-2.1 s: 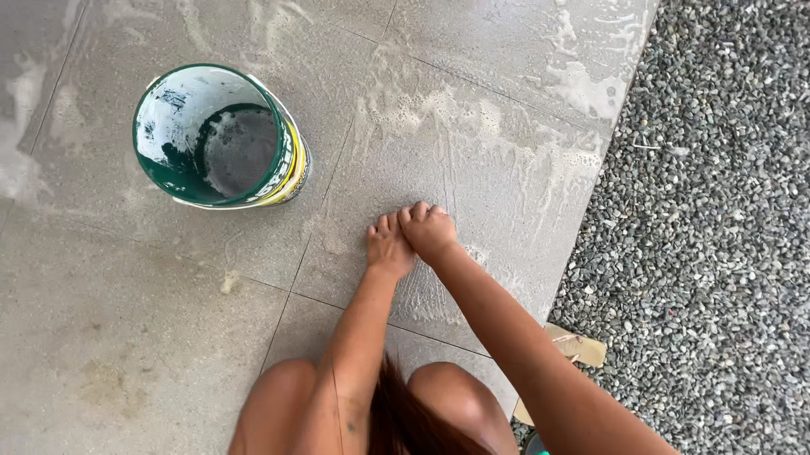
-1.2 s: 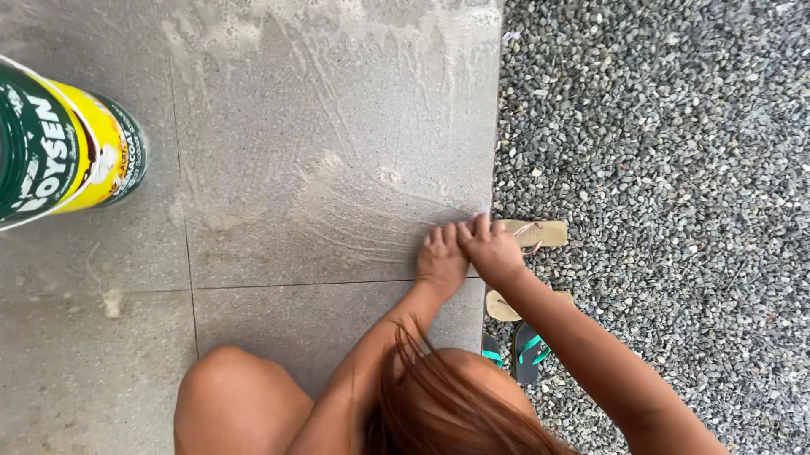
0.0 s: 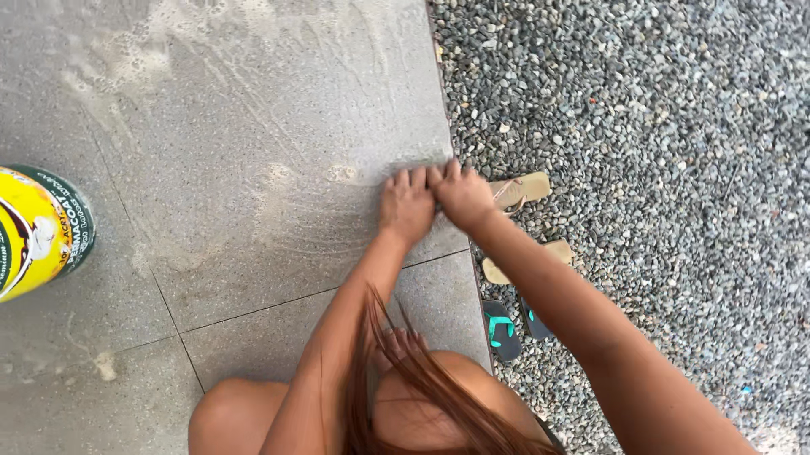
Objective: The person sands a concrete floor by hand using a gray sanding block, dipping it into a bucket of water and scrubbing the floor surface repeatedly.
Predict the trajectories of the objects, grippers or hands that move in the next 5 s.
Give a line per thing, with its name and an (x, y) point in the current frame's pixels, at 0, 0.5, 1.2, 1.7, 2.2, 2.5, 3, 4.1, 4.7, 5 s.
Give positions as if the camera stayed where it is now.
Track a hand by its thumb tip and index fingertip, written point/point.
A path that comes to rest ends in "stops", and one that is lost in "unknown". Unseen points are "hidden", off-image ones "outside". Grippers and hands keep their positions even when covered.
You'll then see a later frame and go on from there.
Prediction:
gray scrubbing block: (433, 187) (441, 252) (347, 135) (375, 247) (328, 217) (296, 165) (343, 248) (268, 214) (293, 275) (229, 238)
left hand: (439, 213)/(430, 189) (446, 279)/(437, 261) (360, 162)/(351, 125) (383, 269)/(375, 258) (342, 242)/(332, 219) (313, 195)/(302, 168) (356, 261)/(338, 233) (298, 227)/(263, 202) (314, 279)/(285, 259) (254, 248)/(215, 226)
right hand: (444, 185)/(439, 179) (454, 252)/(450, 244) (361, 127)/(354, 117) (387, 240)/(383, 234) (342, 207)/(336, 202) (316, 163)/(307, 153) (344, 229)/(340, 228) (260, 195)/(252, 194) (294, 259)/(281, 249) (233, 222)/(219, 213)

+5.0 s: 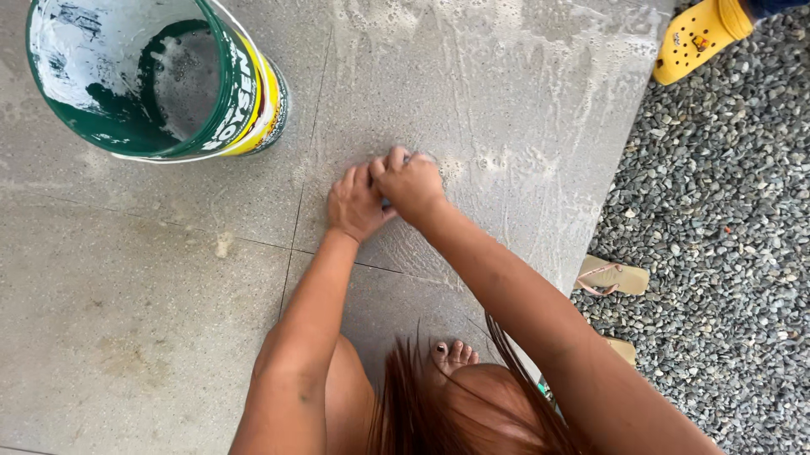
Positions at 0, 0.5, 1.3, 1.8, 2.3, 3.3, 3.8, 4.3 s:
gray scrubbing block: (383, 188) (398, 201) (346, 189) (333, 200) (323, 204) (334, 249) (448, 277) (429, 263)
left hand: (396, 207)/(382, 174) (410, 220)/(395, 184) (362, 206)/(346, 171) (352, 225)/(332, 183) (343, 226)/(323, 189) (352, 266)/(332, 231) (452, 300)/(448, 274) (429, 284)/(428, 255)
right hand: (393, 177)/(387, 164) (402, 186)/(395, 177) (355, 173)/(348, 160) (349, 194)/(334, 177) (344, 211)/(326, 184) (352, 252)/(336, 226) (456, 292)/(456, 261) (438, 283)/(432, 244)

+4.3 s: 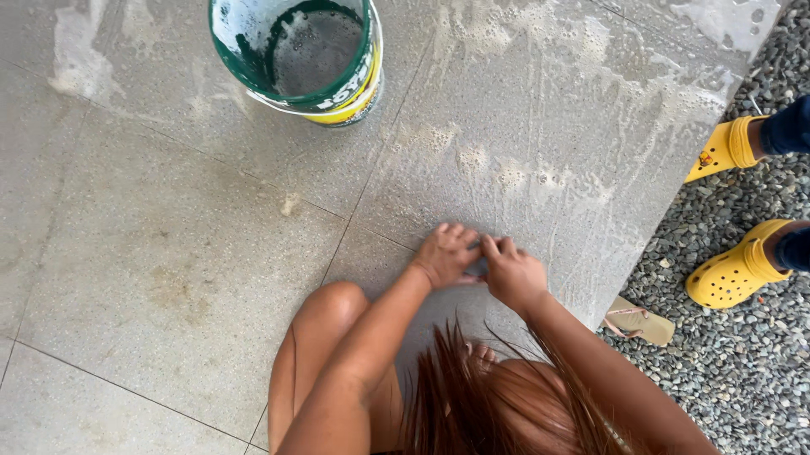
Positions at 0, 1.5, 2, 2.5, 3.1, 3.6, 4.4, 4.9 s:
gray scrubbing block: (478, 259) (425, 151) (457, 99) (498, 197) (464, 228) (441, 220) (445, 218) (444, 212)
left hand: (474, 279)/(479, 251) (428, 170)/(427, 121) (462, 118)/(448, 69) (497, 222)/(499, 172) (462, 248)/(466, 204) (445, 233)/(436, 192) (447, 233)/(438, 191) (445, 227)/(437, 185)
right hand: (483, 279)/(486, 242) (451, 237)/(472, 191) (454, 243)/(473, 194) (497, 226)/(531, 181) (506, 229)/(508, 221) (481, 201)/(486, 202) (510, 213)/(513, 215) (655, 290)/(668, 295)

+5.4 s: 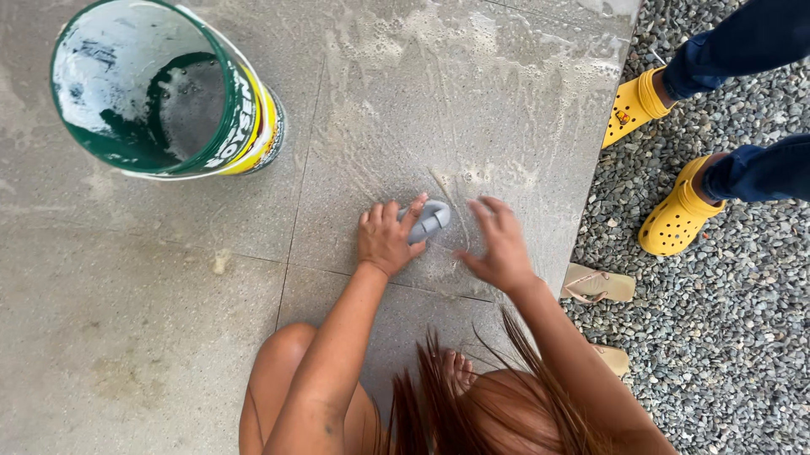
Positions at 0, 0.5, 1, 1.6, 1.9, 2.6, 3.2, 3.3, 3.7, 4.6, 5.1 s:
gray scrubbing block: (423, 221) (433, 148) (447, 200) (471, 285) (513, 209) (568, 112) (526, 252) (521, 267) (521, 282) (506, 124) (460, 180)
left hand: (419, 241)/(423, 197) (436, 175)/(439, 131) (450, 222)/(456, 175) (468, 317)/(478, 253) (418, 295)/(403, 244) (421, 308)/(403, 246) (431, 299)/(410, 239) (459, 297)/(443, 238) (522, 286)/(540, 263) (505, 152)/(516, 102) (457, 208)/(467, 156)
right hand: (466, 248)/(471, 201) (453, 153)/(448, 116) (458, 205)/(460, 178) (477, 288)/(475, 258) (523, 236)/(537, 189) (559, 151)/(573, 85) (538, 288)/(537, 227) (532, 303)/(532, 242) (530, 309)/(531, 278) (521, 163)/(523, 106) (460, 207)/(468, 162)

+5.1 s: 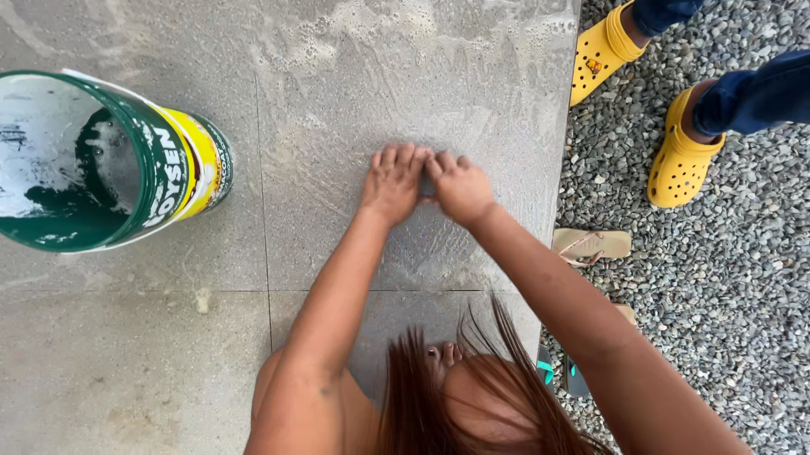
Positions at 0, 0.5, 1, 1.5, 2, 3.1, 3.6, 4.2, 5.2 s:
gray scrubbing block: (425, 177) (403, 248) (396, 92) (415, 96) (439, 218) (351, 126) (352, 242) (58, 142) (83, 154)
left hand: (428, 206)/(426, 153) (404, 263)/(397, 224) (404, 120)/(386, 73) (421, 121)/(400, 76) (441, 240)/(430, 197) (360, 156)/(335, 109) (350, 267)/(328, 230) (111, 190)/(28, 135) (114, 194)/(47, 154)
right hand: (431, 203)/(430, 157) (419, 244)/(404, 221) (418, 119)/(398, 67) (435, 121)/(414, 69) (452, 231)/(443, 192) (370, 135)/(351, 100) (373, 273)/(385, 208) (412, 275)/(422, 200) (416, 277)/(426, 204)

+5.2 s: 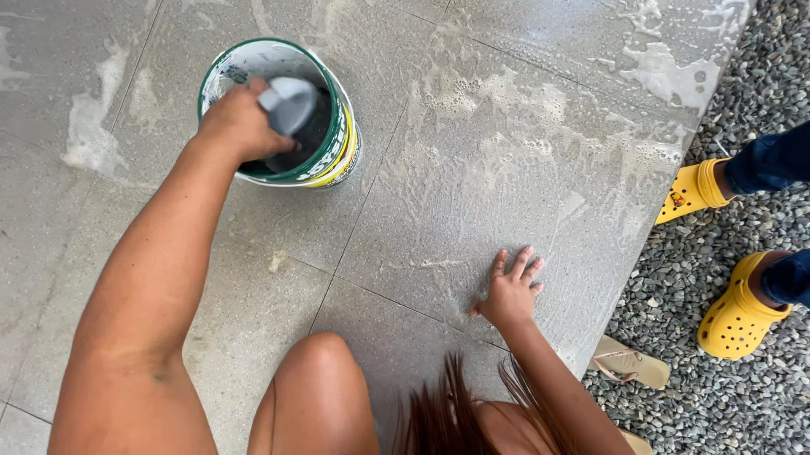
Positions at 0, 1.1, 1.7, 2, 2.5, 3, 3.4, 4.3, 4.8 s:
gray scrubbing block: (289, 107) (376, 271) (406, 297) (410, 297) (398, 304) (340, 282) (345, 285) (542, 368) (587, 378)
left hand: (293, 144)/(265, 98) (383, 293)/(364, 253) (409, 316)/(395, 273) (411, 319)/(398, 278) (399, 323)/(392, 281) (344, 299)/(345, 259) (345, 307)/(349, 264) (529, 384)/(550, 356) (581, 395)/(597, 374)
right hand: (472, 314)/(505, 253) (485, 360)/(501, 341) outside outside (414, 323)/(406, 294) (355, 278)/(351, 266) (359, 283)/(358, 266) (541, 381)/(553, 357) (589, 394)/(596, 368)

